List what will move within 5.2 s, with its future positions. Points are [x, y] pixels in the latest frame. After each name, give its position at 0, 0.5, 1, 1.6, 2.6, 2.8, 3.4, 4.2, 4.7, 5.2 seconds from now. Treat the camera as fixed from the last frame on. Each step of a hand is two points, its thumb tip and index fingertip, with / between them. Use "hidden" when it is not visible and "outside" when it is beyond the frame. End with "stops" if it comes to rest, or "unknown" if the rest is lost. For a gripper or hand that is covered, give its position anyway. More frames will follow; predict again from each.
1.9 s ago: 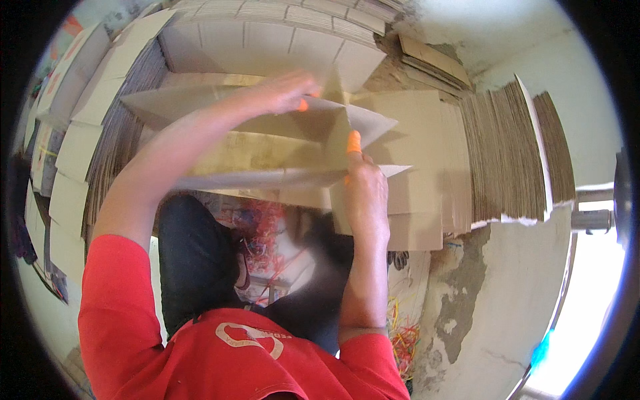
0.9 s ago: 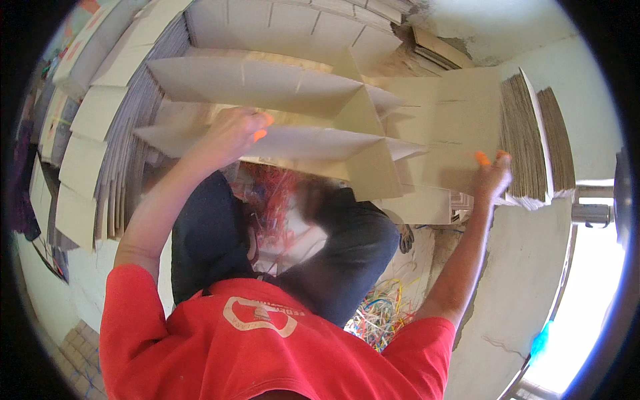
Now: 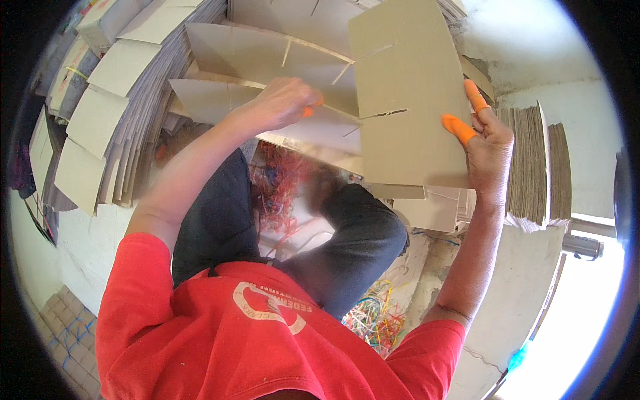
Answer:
cardboard divider grid: [300, 92] [295, 91] [298, 91] [303, 97] [320, 107] [316, 106] [312, 105] [317, 107] [311, 107] [288, 99]
short slotted cardboard sheet: [412, 95] [386, 97] [369, 99] [368, 100] [356, 116] [354, 115] [350, 116] [352, 116] [350, 117] [351, 174]
short slotted cardboard sheet: hidden hidden [449, 136] [449, 136] [446, 143] [461, 142] [460, 138] [459, 141] [519, 113] [360, 67]
left hand: [306, 112]/[313, 103] [309, 109]/[316, 102] [308, 109]/[315, 102] [322, 59]/[339, 55] [280, 109]/[290, 75] [279, 109]/[285, 80] [289, 105]/[291, 80] [288, 105]/[293, 83] [279, 99]/[284, 78] [284, 99]/[286, 91]
right hand: [447, 123]/[466, 85] [417, 116]/[430, 75] [389, 117]/[402, 81] [384, 128]/[402, 86] [458, 171]/[474, 165] [479, 163]/[492, 166] [478, 160]/[476, 160] [476, 162]/[480, 167] [530, 150]/[533, 154] [413, 75]/[427, 52]

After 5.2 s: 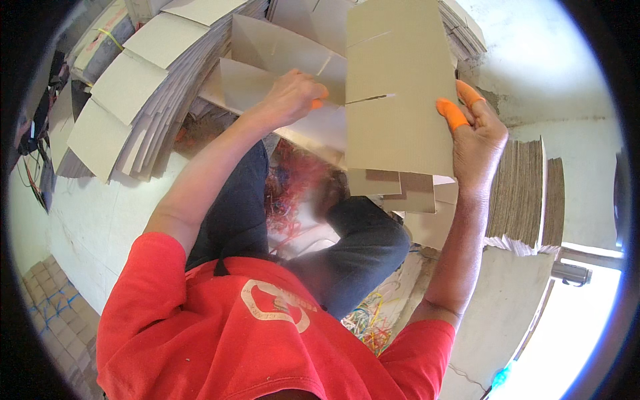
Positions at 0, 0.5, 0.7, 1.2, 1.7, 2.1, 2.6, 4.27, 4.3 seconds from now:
cardboard divider grid: [322, 105] [306, 99] [307, 99] [307, 98] [320, 100] [346, 115] [363, 124] [277, 100] [275, 101]
short slotted cardboard sheet: [374, 182] [375, 180] [375, 179] [375, 181] [376, 177] [386, 118] [383, 139] hidden hidden
short slotted cardboard sheet: [398, 88] [383, 80] [384, 80] [382, 80] [350, 92] [340, 114] [343, 113] [332, 160] [332, 160]
short slotted cardboard sheet: hidden hidden hidden hidden [454, 169] [454, 169] [454, 169] [319, 47] [316, 49]
left hand: [319, 104]/[322, 97] [320, 102]/[322, 96] [321, 102]/[322, 97] [320, 104]/[323, 98] [323, 100]/[327, 96] [324, 107]/[330, 100] [316, 104]/[321, 95] [277, 87]/[279, 82] [277, 86]/[280, 81]
right hand: [443, 103]/[457, 85] [425, 92]/[438, 75] [427, 89]/[439, 72] [419, 93]/[432, 74] [372, 97]/[380, 77] [349, 122]/[347, 117] [453, 199]/[481, 200] [367, 78]/[388, 41] [364, 78]/[383, 40]

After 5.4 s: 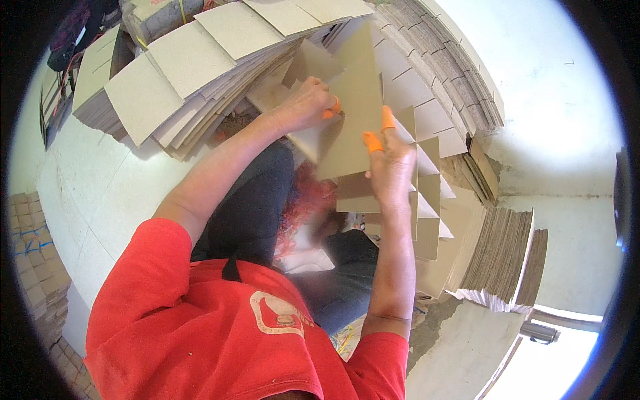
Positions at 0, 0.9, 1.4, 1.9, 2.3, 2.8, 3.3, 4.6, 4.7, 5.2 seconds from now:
cardboard divider grid: [360, 145] [397, 175] [456, 151] outside [291, 2] outside hidden hidden hidden hidden
short slotted cardboard sheet: [355, 108] [351, 132] hidden hidden hidden hidden hidden hidden hidden hidden
short slotted cardboard sheet: [448, 240] [448, 240] [448, 240] [445, 242] [454, 236] [498, 200] [492, 168] [487, 172] [488, 168] [483, 162]
long slotted cardboard strip: hidden [400, 93] [400, 93] [400, 93] [400, 93] [400, 93] [400, 93] [400, 93] [397, 92] [388, 106]
left hand: [331, 115]/[334, 111] [345, 113]/[392, 105] [390, 86]/[388, 69] outside [248, 36]/[246, 28] [294, 40]/[309, 21] [414, 102]/[428, 95] [430, 113]/[443, 116] [431, 114]/[443, 119] [423, 133]/[424, 134]
right hand: [368, 139]/[376, 118] [392, 151]/[409, 143] [452, 273]/[470, 278] [447, 271]/[447, 284] [459, 275]/[456, 275] [479, 235]/[492, 235] [465, 204]/[488, 207] [457, 205]/[472, 206] [457, 203]/[475, 204] [453, 199]/[478, 198]

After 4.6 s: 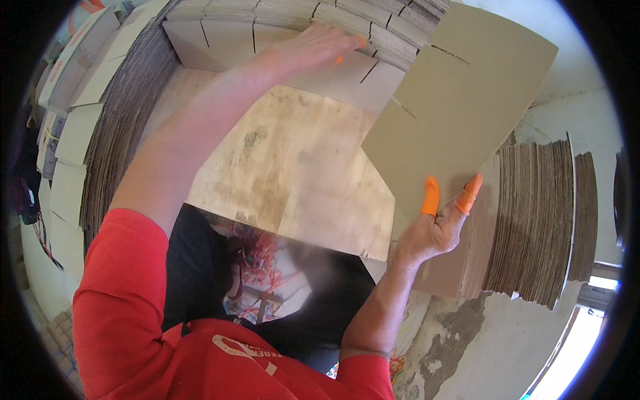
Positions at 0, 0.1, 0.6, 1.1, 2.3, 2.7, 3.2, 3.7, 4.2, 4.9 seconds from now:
short slotted cardboard sheet: [460, 110] [457, 102] [439, 97] [404, 100] [416, 93] [397, 112] [403, 128] [396, 149] [390, 156] [379, 206]
long slotted cardboard strip: [285, 58] [279, 57] [279, 81] [294, 113] [298, 168] [297, 175] [295, 187] [291, 220] stops
long slotted cardboard strip: hidden hidden [278, 50] [278, 50] [268, 55] [281, 65] [260, 85] [259, 103] [265, 110] [299, 142]
left hand: [336, 54]/[360, 46] [336, 56]/[360, 51] [339, 89]/[344, 89] [360, 123]/[364, 122] [339, 51]/[347, 49] [342, 60]/[354, 58] [346, 77]/[355, 73] [341, 90]/[353, 85] [341, 101]/[349, 96] [265, 179]/[285, 132]
right hand: [433, 185]/[460, 179] [431, 182]/[464, 175] [419, 181]/[464, 168] [402, 182]/[423, 150] [381, 202]/[415, 187] [380, 212]/[404, 188] [384, 224]/[414, 203] [381, 242]/[414, 214] [382, 246]/[415, 214] [433, 240]/[460, 229]

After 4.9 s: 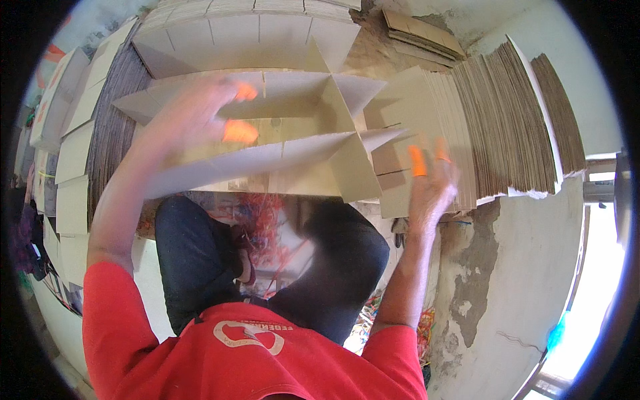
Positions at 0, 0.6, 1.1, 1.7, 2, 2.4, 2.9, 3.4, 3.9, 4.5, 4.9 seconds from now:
short slotted cardboard sheet: [345, 130] [351, 131] [370, 190] [369, 183] [370, 187] [367, 181] [353, 160] [359, 132] [368, 179] [365, 172] [365, 171]
long slotted cardboard strip: [270, 160] [255, 154] [237, 152] [230, 147] [228, 148] [229, 149] [248, 145] [253, 149] [229, 146] [216, 148] [215, 148]
long slotted cardboard strip: [265, 95] [237, 97] [220, 97] [212, 91] [210, 94] [213, 94] [232, 96] [238, 100] [209, 99] [183, 101] [182, 100]
short slotted cardboard sheet: [405, 140] [438, 133] [330, 90] [302, 78] [298, 90] [280, 108] [293, 129] [292, 133] [285, 138] [296, 189] [300, 187]
short slotted cardboard sheet: hidden hidden hidden hidden hidden [419, 138] [419, 138] [429, 138] [349, 53] [212, 86] [207, 90]
left hand: [245, 130]/[253, 91] [225, 144]/[234, 117] [257, 133]/[260, 124] [261, 128]/[263, 120] [260, 129]/[263, 122] [262, 128]/[265, 120] [260, 133]/[264, 117] [231, 142]/[228, 119] [224, 133]/[225, 122] [213, 133]/[212, 124] [214, 132]/[212, 124]
right hand: [411, 158]/[432, 141] [475, 161]/[486, 163] [404, 93]/[419, 46] [373, 74]/[381, 28] [366, 85]/[373, 38] [324, 106]/[322, 80] [350, 116]/[341, 104] [455, 163]/[468, 163] [424, 67]/[449, 27] [266, 49]/[277, 4] [255, 53]/[263, 12]

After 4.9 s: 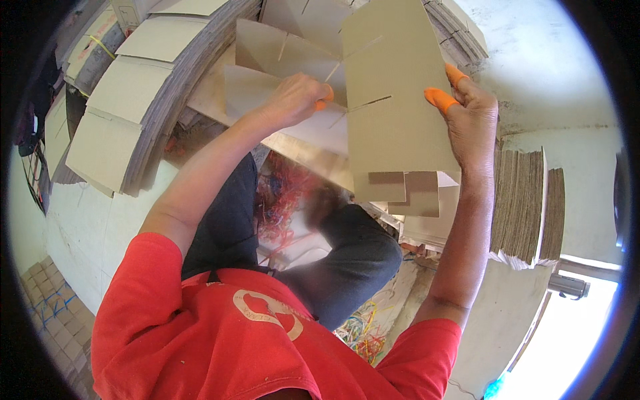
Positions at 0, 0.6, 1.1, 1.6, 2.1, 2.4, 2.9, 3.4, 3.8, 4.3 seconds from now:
short slotted cardboard sheet: [422, 195] [422, 196] [410, 193] [427, 160] [425, 164] [426, 161] [422, 196] [420, 180] [418, 167] [414, 151]
long slotted cardboard strip: [312, 118] [310, 119] [313, 123] [338, 131] [338, 132] [333, 130] [292, 116] [277, 109] [271, 110] [271, 112]
long slotted cardboard strip: [308, 62] [305, 62] [311, 61] [350, 90] [352, 91] [349, 87] [291, 61] [269, 48] [256, 42] [257, 43]
short slotted cardboard sheet: [386, 186] [386, 190] [381, 182] [391, 144] [387, 143] [390, 143] [382, 184] [384, 177] hidden hidden
short slotted cardboard sheet: [398, 90] [391, 95] [357, 103] [347, 122] [343, 119] [345, 122] [335, 174] [332, 165] [332, 164] [324, 166]
short slotted cardboard sheet: hidden hidden [462, 188] [462, 188] [454, 186] [479, 186] [382, 74] [325, 52] [299, 60] [284, 75]
left hand: [321, 106]/[325, 99] [321, 105]/[325, 100] [323, 104]/[324, 99] [314, 109]/[327, 93] [301, 103]/[310, 83] [288, 95]/[295, 73] [280, 94]/[282, 85] [268, 86]/[269, 74] [269, 83]/[269, 75] [271, 79]/[271, 74]
right hand: [431, 90]/[444, 66] [419, 96]/[427, 69] [362, 107]/[371, 87] [450, 176]/[466, 169] [463, 216]/[470, 222] [501, 213]/[501, 215] [437, 107]/[463, 82] [381, 74]/[403, 46] [353, 69]/[371, 42] [320, 88]/[324, 75]

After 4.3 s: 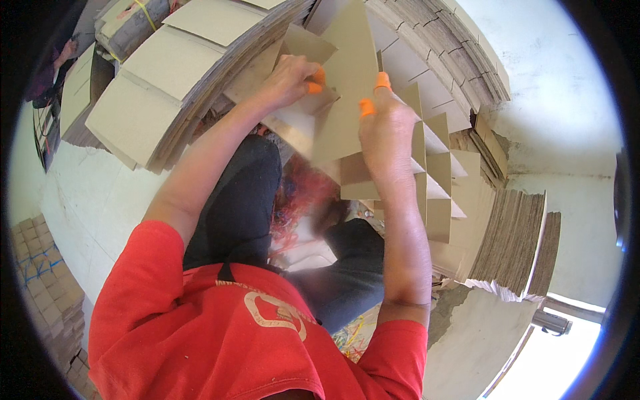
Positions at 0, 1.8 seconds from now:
left hand: [318, 86]/[319, 81] [220, 1]/outside
right hand: [369, 108]/[374, 96] [467, 236]/[476, 232]

